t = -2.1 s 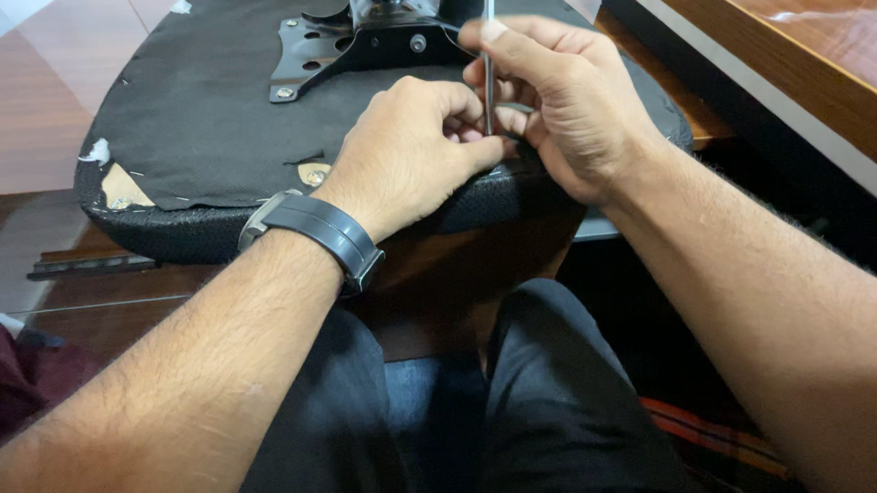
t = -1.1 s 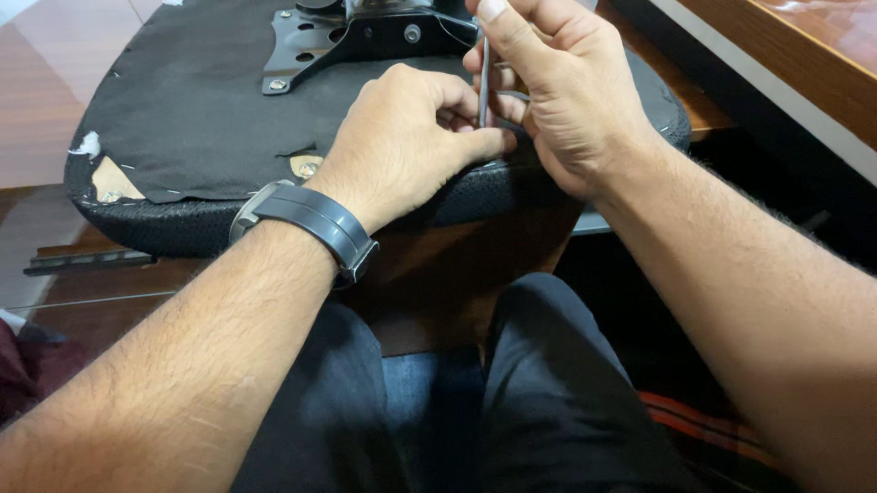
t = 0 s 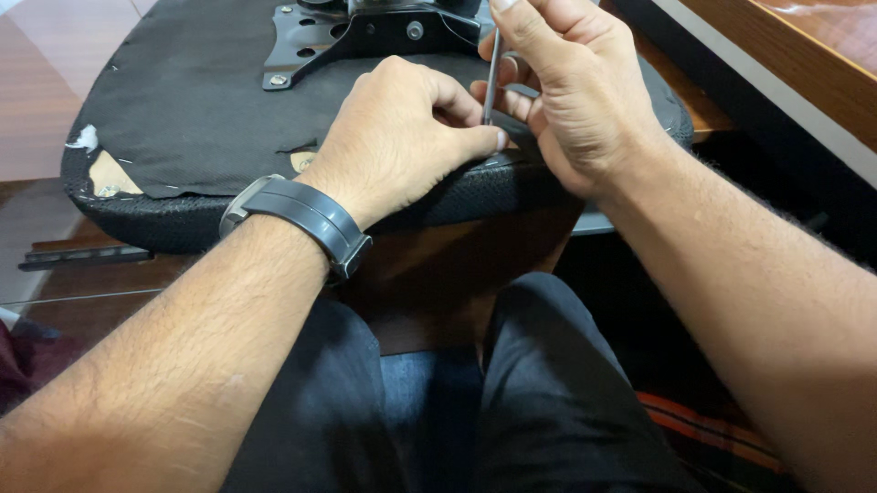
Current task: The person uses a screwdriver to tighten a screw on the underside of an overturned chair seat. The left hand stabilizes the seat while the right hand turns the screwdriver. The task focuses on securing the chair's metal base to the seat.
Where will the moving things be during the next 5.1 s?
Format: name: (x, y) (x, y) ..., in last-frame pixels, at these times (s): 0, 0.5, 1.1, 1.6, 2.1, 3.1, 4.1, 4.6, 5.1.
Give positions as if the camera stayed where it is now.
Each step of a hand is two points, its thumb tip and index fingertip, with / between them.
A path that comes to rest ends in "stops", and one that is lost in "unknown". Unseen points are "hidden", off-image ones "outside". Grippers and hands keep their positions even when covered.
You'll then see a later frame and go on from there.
screwdriver with teal handle: (497, 36) (496, 38) (493, 40) (493, 36) (493, 34) (486, 37) (469, 35) (475, 9) (479, 6)
left hand: (498, 138)/(477, 136) (496, 142)/(475, 139) (497, 136)/(475, 135) (488, 135)/(482, 143) (497, 133)/(485, 131) (499, 129)/(481, 133) (491, 140)/(477, 142) (506, 125)/(478, 141) (506, 121)/(476, 146)
right hand: (504, 11)/(494, 32) (499, 14)/(490, 24) (483, 29)/(496, 51) (500, 13)/(471, 36) (510, 7)/(468, 32) (471, 32)/(482, 56) (478, 24)/(456, 43) (475, 35)/(476, 56) (486, 23)/(470, 45)

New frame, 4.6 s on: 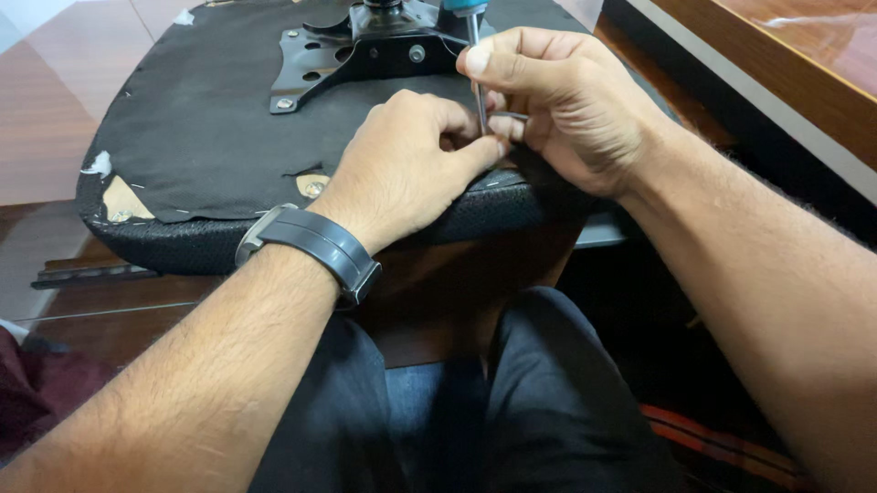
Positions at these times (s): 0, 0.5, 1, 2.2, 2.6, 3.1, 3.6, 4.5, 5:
left hand: (506, 144)/(479, 159) (506, 140)/(477, 164) (499, 138)/(474, 171) (497, 149)/(477, 157) (491, 151)/(472, 158) stops
right hand: (475, 60)/(475, 80) (485, 49)/(470, 70) (477, 56)/(459, 73) (473, 64)/(474, 80) (478, 60)/(466, 86) (484, 52)/(472, 85) (471, 59)/(472, 75) (486, 48)/(464, 80) (482, 55)/(462, 82)

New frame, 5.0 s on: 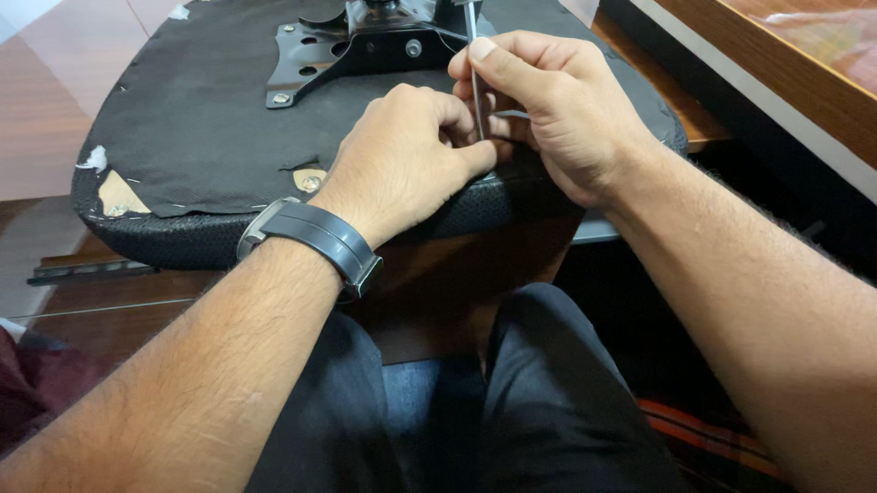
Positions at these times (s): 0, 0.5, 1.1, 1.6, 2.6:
screwdriver with teal handle: (473, 38) (473, 37) (462, 19) (444, 38) (412, 28)
left hand: (492, 154)/(471, 155) (486, 150)/(466, 161) (483, 130)/(470, 134) (438, 158)/(433, 154) (430, 152)/(419, 163)
right hand: (480, 54)/(460, 81) (480, 52)/(457, 74) (458, 41)/(451, 48) (446, 66)/(437, 62) (425, 80)/(391, 93)

